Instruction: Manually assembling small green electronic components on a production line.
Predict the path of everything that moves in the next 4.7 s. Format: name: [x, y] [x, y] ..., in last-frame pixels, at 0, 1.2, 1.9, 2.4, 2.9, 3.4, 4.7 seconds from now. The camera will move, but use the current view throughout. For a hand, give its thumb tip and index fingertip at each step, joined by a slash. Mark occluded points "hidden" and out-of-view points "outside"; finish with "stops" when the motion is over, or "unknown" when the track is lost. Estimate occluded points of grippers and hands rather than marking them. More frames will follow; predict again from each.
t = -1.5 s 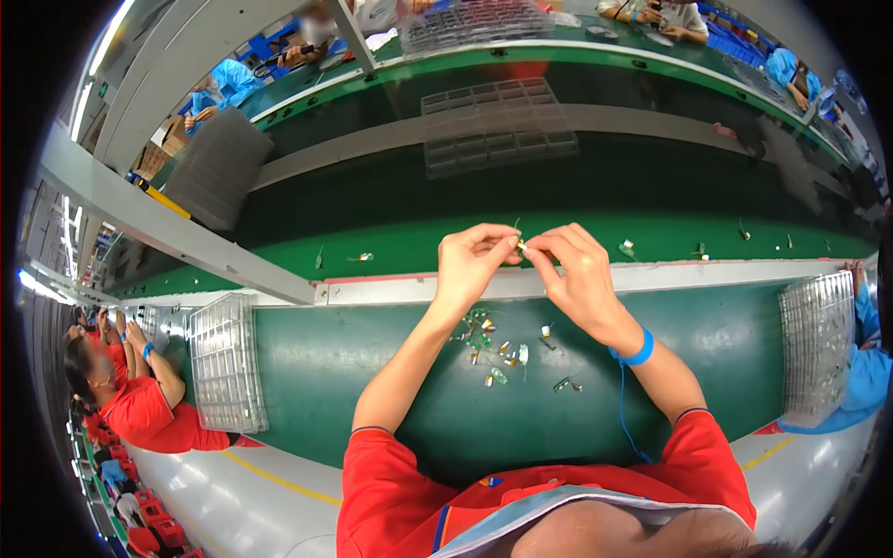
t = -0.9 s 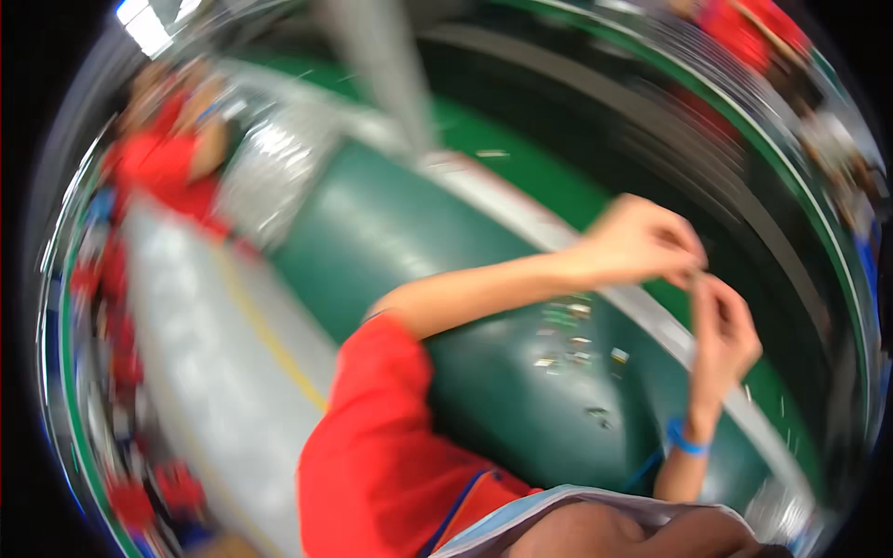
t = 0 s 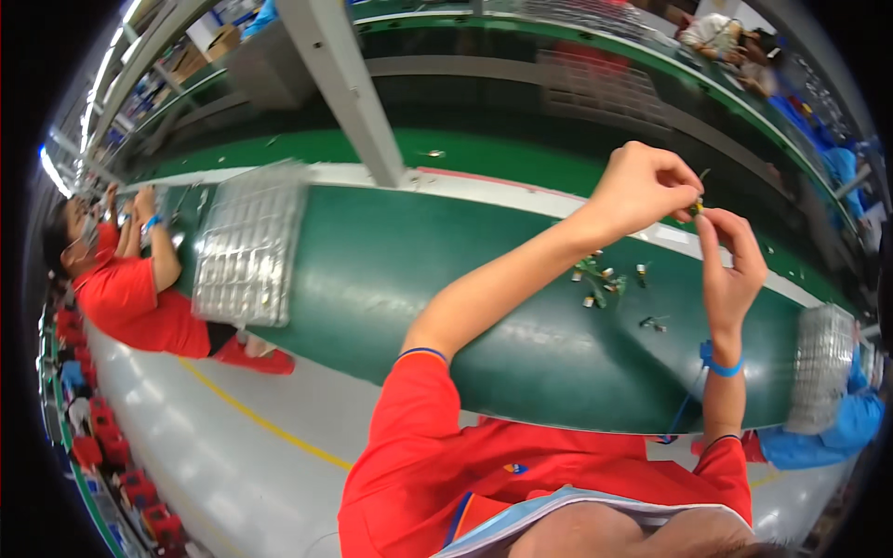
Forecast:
small green circuit board with battery: [696, 206] [664, 141] [645, 155] [649, 148] [643, 149] [641, 149] hidden
left hand: [690, 194]/[692, 193] [656, 139]/[658, 143] [638, 150]/[639, 143] [647, 147]/[649, 134] [643, 146]/[642, 135] [640, 139]/[638, 130] [549, 171]/[551, 163]
right hand: [702, 224]/[705, 215] [682, 159]/[680, 148] [658, 172]/[665, 160] [662, 155]/[659, 152] [658, 160]/[666, 153] [652, 161]/[669, 139] [607, 196]/[597, 186]

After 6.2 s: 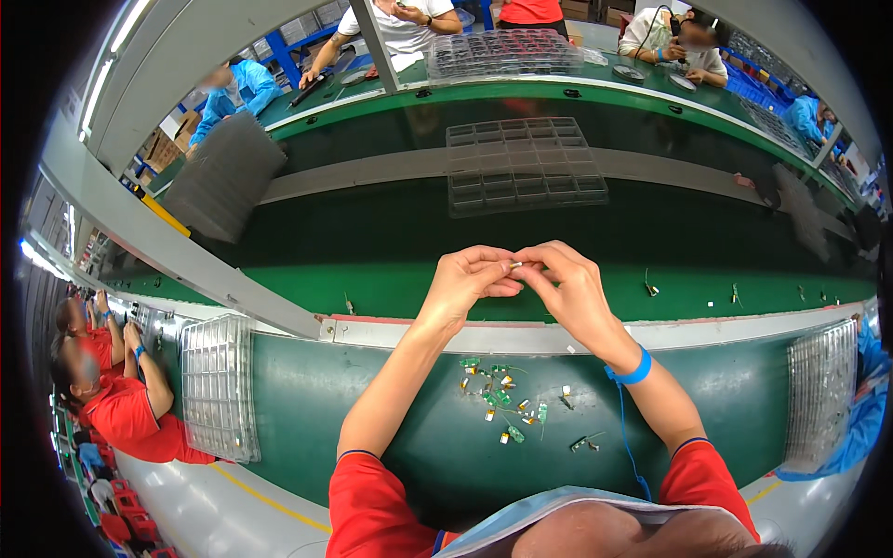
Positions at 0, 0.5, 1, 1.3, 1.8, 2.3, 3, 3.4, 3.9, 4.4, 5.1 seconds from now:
small green circuit board with battery: [513, 265] [519, 257] [520, 265] [526, 270] [532, 265] [531, 263] hidden hidden hidden [382, 264] [382, 264]
small green circuit board with battery: [531, 300] [531, 300] [531, 300] [531, 300] [531, 300] [531, 300] [505, 307] [520, 283] [547, 239] [506, 253] [514, 268]
left hand: [507, 263]/[512, 258] [506, 252]/[510, 239] [509, 264]/[514, 252] [515, 272]/[518, 255] [509, 269]/[513, 251] [513, 270]/[512, 251] [484, 275]/[479, 262] [533, 269]/[535, 262] [535, 257]/[532, 244] [509, 250]/[512, 238] [516, 265]/[522, 248]
right hand: [526, 267]/[523, 256] [535, 273]/[535, 265] [539, 274]/[541, 268] [540, 281]/[542, 271] [543, 278]/[545, 252] [532, 276]/[531, 254] [513, 308]/[501, 299] [553, 255]/[549, 236] [569, 253]/[570, 222] [543, 259]/[539, 236] [528, 294]/[531, 276]

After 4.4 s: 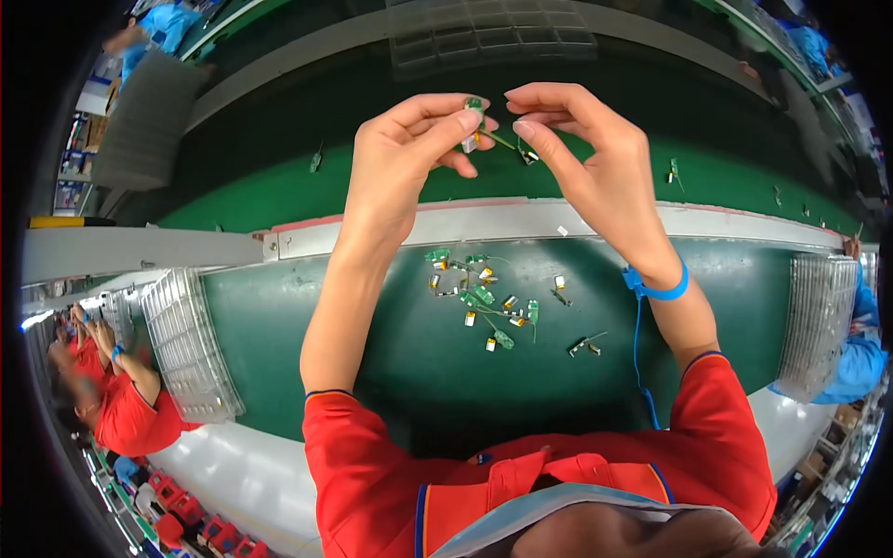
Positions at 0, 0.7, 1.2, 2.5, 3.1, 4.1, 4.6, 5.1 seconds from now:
small green circuit board with battery: [474, 120] [486, 140] [503, 143] [499, 154] [513, 145] [517, 150] [523, 151] [348, 142]
left hand: [478, 116]/[481, 101] [490, 136]/[496, 112] [489, 145]/[490, 129] [484, 144]/[486, 128] [492, 145]/[501, 125] [489, 148]/[491, 128] [502, 152]/[507, 135] [348, 140]/[346, 132]
right hand: [528, 126]/[520, 96] [510, 174]/[514, 151] [535, 148]/[531, 123] [539, 169]/[534, 155] [532, 158]/[530, 148] [517, 166]/[522, 137] [527, 164]/[529, 138] [422, 151]/[421, 119]

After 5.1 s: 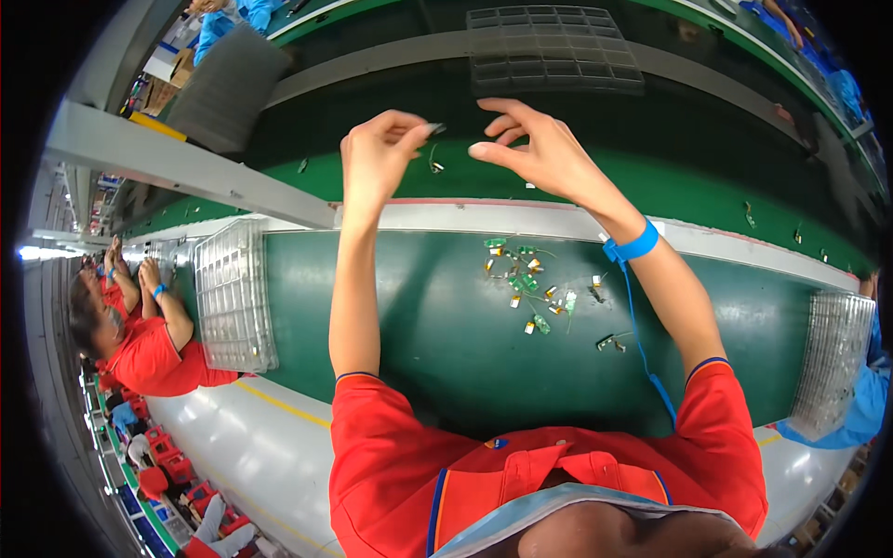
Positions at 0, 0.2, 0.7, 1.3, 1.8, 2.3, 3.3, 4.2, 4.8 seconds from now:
small green circuit board with battery: [434, 128] [414, 145] [365, 190] [365, 190] hidden hidden hidden hidden hidden
small green circuit board with battery: [435, 165] [435, 165] [444, 163] [595, 200] [617, 176] [612, 180] [641, 187] [643, 209] [645, 210]
small green circuit board with battery: hidden hidden [597, 197] [642, 275] stops
left hand: [429, 130]/[427, 125] [399, 163]/[391, 156] [430, 160]/[435, 154] [579, 190]/[585, 166] [580, 191]/[583, 163] [561, 172]/[564, 161] [577, 171]/[580, 160] [626, 209]/[632, 192] [623, 208]/[627, 190]
right hand: [491, 148]/[492, 123] [571, 158]/[552, 140] [613, 200]/[608, 196] [611, 203]/[599, 175] [607, 197]/[619, 180] [603, 211]/[614, 192] [622, 213]/[628, 210] [651, 227]/[656, 218] [648, 220]/[660, 205]

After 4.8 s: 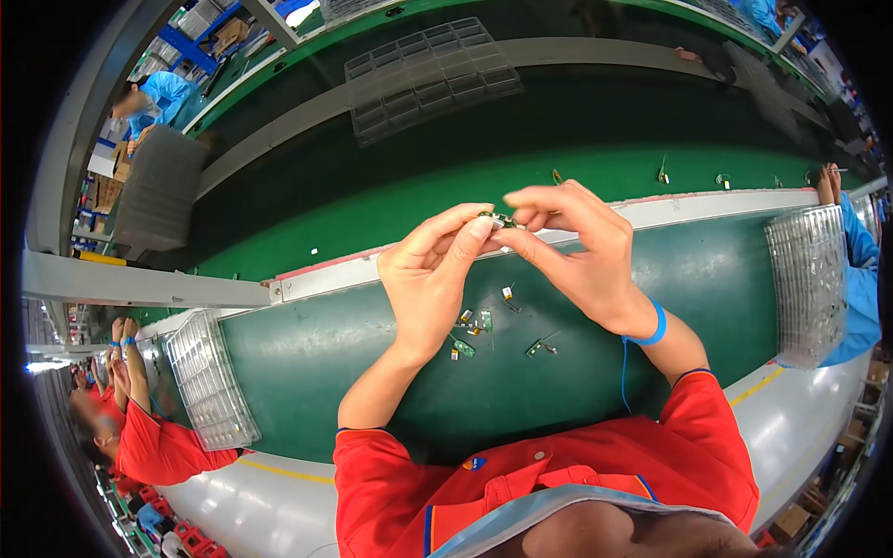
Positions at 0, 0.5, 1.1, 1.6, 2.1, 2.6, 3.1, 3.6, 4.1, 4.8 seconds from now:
small green circuit board with battery: [500, 220] [493, 222] [472, 195] [487, 210] [485, 220] [404, 186] [447, 217] [434, 241] [448, 204] [485, 237]
left hand: [479, 226]/[482, 206] [478, 226]/[477, 206] [459, 189]/[458, 174] [479, 206]/[475, 186] [478, 221]/[477, 196] [396, 191]/[398, 175] [479, 189]/[477, 178] [491, 185]/[494, 183] [456, 208]/[461, 188] [477, 234]/[480, 209]
right hand: [513, 227]/[518, 209] [500, 238]/[501, 216] [537, 184]/[534, 165] [502, 226]/[500, 199] [505, 235]/[498, 213] [510, 202]/[510, 185] [505, 191]/[496, 176] [517, 189]/[508, 169] [499, 207]/[497, 181] [510, 242]/[504, 213]

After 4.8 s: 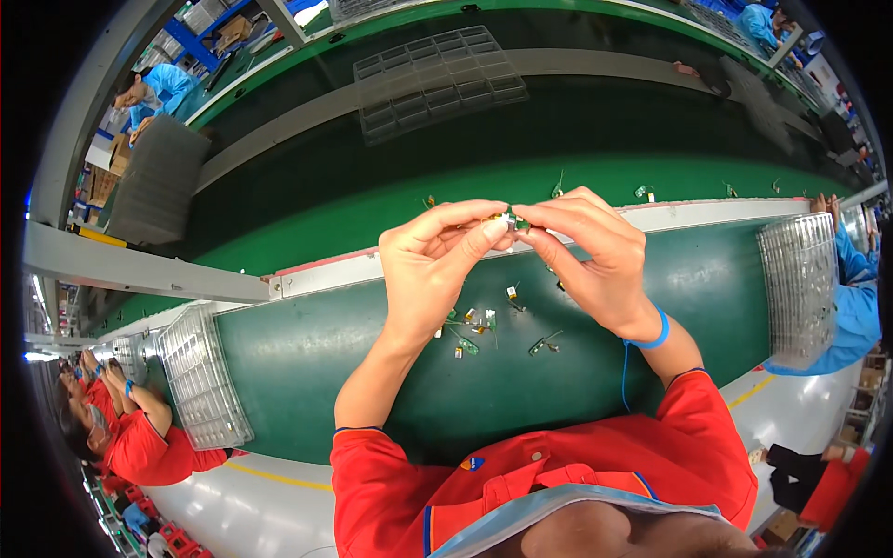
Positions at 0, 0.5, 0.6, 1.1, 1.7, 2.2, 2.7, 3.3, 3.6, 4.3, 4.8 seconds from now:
small green circuit board with battery: [513, 223] [379, 232] [364, 233] [286, 243] stops
small green circuit board with battery: [430, 204] [422, 203] [425, 202] [458, 199] [493, 211] [491, 216] [498, 201] [503, 209] [506, 217] [363, 214] hidden
left hand: [496, 226]/[499, 203] [396, 211]/[387, 211] [399, 212]/[389, 209] [456, 194]/[461, 191] [475, 205]/[481, 200] [482, 208]/[488, 205] [489, 208]/[496, 194] [488, 213]/[494, 198] [488, 221]/[498, 206] [358, 208]/[353, 209] [446, 191]/[442, 199]
right hand: [526, 236]/[523, 207] [428, 216]/[432, 206] [427, 218]/[434, 209] [487, 206]/[492, 179] [517, 219]/[516, 208] [513, 228]/[514, 220] [510, 214]/[510, 207] [514, 223]/[526, 211] [512, 230]/[519, 207] [468, 192]/[461, 177] [456, 193]/[459, 190]

